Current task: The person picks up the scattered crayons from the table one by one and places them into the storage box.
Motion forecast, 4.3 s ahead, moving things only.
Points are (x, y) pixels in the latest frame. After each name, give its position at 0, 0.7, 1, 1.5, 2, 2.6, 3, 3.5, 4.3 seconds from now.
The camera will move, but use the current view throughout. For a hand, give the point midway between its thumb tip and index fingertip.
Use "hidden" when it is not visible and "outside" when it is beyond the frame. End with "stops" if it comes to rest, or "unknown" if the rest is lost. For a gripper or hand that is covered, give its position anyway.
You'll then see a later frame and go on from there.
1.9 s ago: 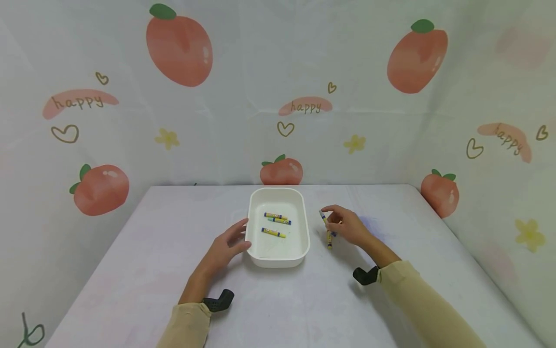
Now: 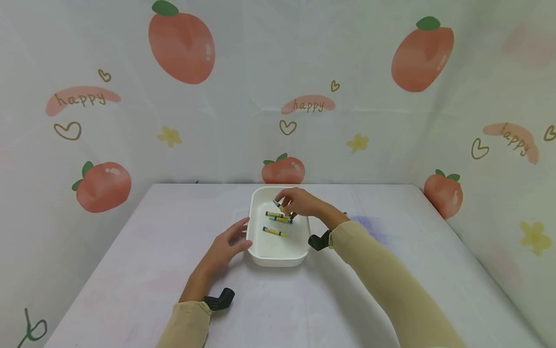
gray crayon with yellow wrapper: (283, 210) (276, 225) stops
right hand: (276, 208) (273, 214) (274, 211) (287, 207) (307, 208) (321, 216) (326, 224) (329, 231) (328, 233)

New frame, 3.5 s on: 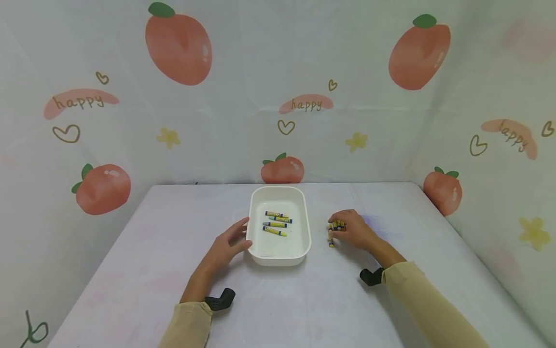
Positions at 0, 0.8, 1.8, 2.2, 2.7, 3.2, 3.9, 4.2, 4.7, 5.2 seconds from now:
yellow crayon: (330, 237) (330, 237) (328, 233) (325, 231) (321, 221) (311, 212) (295, 207) (288, 209) (283, 214) (280, 217)
right hand: (328, 230) (327, 232) (324, 232) (321, 232) (318, 222) (308, 212) (291, 209) (286, 211) (279, 216) (275, 218)

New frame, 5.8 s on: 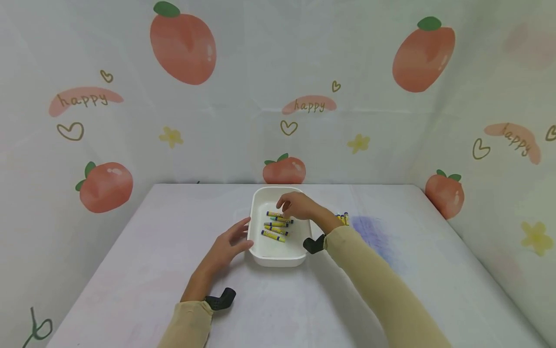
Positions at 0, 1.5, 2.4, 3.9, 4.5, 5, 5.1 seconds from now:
dark green crayon with yellow wrapper: hidden (336, 226) (336, 226) (334, 225) (330, 226) (321, 217) (320, 215)
right hand: (278, 213) (317, 203) (332, 219) (331, 220) (325, 222) (317, 212) (315, 210)

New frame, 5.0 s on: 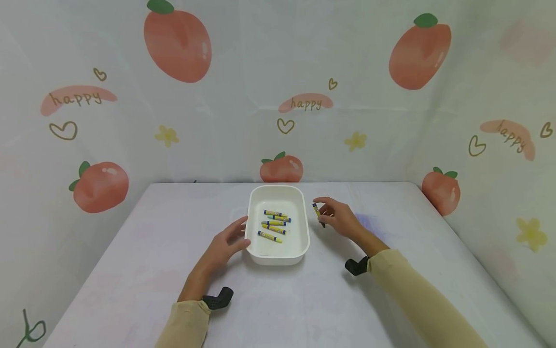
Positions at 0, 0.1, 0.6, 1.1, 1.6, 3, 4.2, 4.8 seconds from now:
dark green crayon with yellow wrapper: (319, 216) (318, 213) (307, 203) (293, 204) (281, 215) (277, 237) stops
right hand: (314, 210) (313, 208) (303, 198) (287, 201) (275, 213) (296, 207) (324, 215) (330, 217)

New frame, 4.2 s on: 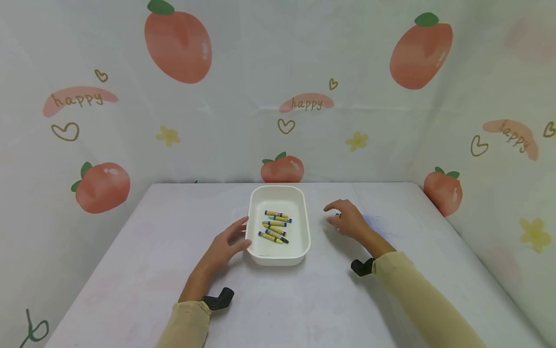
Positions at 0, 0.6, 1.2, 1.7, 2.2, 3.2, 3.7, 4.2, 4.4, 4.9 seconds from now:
white crayon with yellow wrapper: (337, 220) (337, 220) (337, 220) (337, 220) (338, 220) (332, 220) (326, 215) (313, 207) (309, 206) (298, 208)
right hand: (325, 216) (331, 217) (336, 217) (337, 217) (337, 217) (329, 218) (322, 215) (309, 205) (304, 204) (293, 206)

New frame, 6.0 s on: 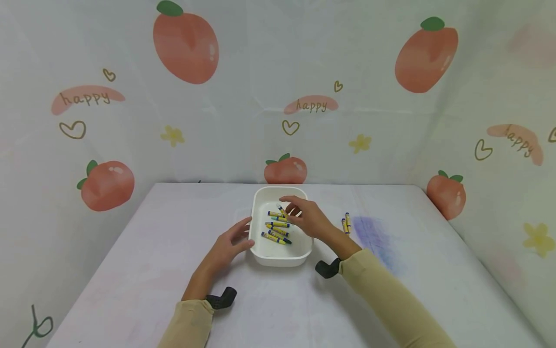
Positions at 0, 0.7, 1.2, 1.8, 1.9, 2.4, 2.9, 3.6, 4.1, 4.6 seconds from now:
white crayon with yellow wrapper: (284, 214) (281, 234) stops
orange crayon with yellow wrapper: (345, 226) (345, 226) (345, 226) (345, 226) (345, 226) (345, 226) (347, 228) (345, 229) (343, 228) (333, 223)
right hand: (281, 211) (291, 210) (306, 210) (331, 217) (333, 218) (342, 222) (343, 223) (341, 225) (338, 225) (328, 219)

